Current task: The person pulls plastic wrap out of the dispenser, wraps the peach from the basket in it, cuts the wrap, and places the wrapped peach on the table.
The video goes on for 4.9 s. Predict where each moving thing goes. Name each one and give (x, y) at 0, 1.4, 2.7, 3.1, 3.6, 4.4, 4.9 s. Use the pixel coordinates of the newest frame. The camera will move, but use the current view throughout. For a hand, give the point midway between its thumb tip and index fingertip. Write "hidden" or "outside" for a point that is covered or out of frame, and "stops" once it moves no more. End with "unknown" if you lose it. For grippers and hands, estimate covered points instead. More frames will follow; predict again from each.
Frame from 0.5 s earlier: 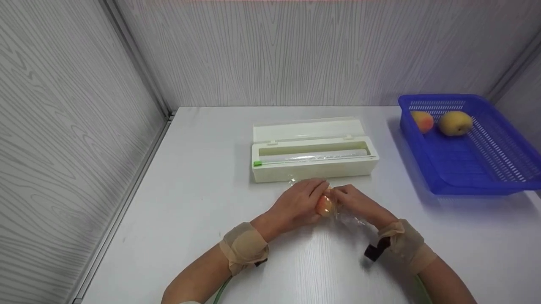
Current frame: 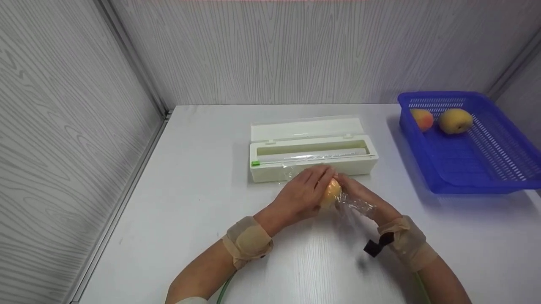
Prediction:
yellow-red peach: (330, 191) (326, 157) (328, 159) (324, 160) (298, 143) (307, 148) (323, 154)
clear plastic wrap sheet: (348, 201) (335, 165) (328, 173) (323, 172) (303, 162) (315, 158) (325, 154)
left hand: (323, 181) (321, 149) (328, 144) (331, 151) (299, 130) (309, 133) (328, 143)
right hand: (325, 174) (335, 143) (337, 143) (329, 143) (301, 155) (319, 173) (324, 155)

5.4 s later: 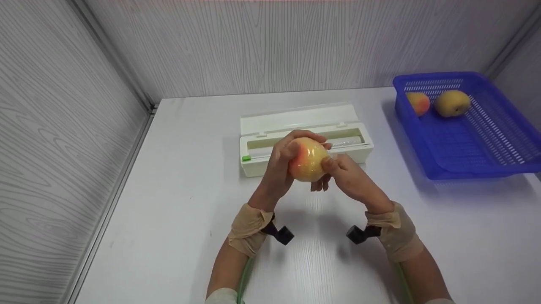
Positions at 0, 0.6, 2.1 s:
yellow-red peach: (309, 160) (311, 158) (317, 195)
clear plastic wrap sheet: (311, 160) (313, 158) (317, 195)
left hand: (308, 136) (313, 139) (306, 194)
right hand: (315, 163) (308, 157) (309, 180)

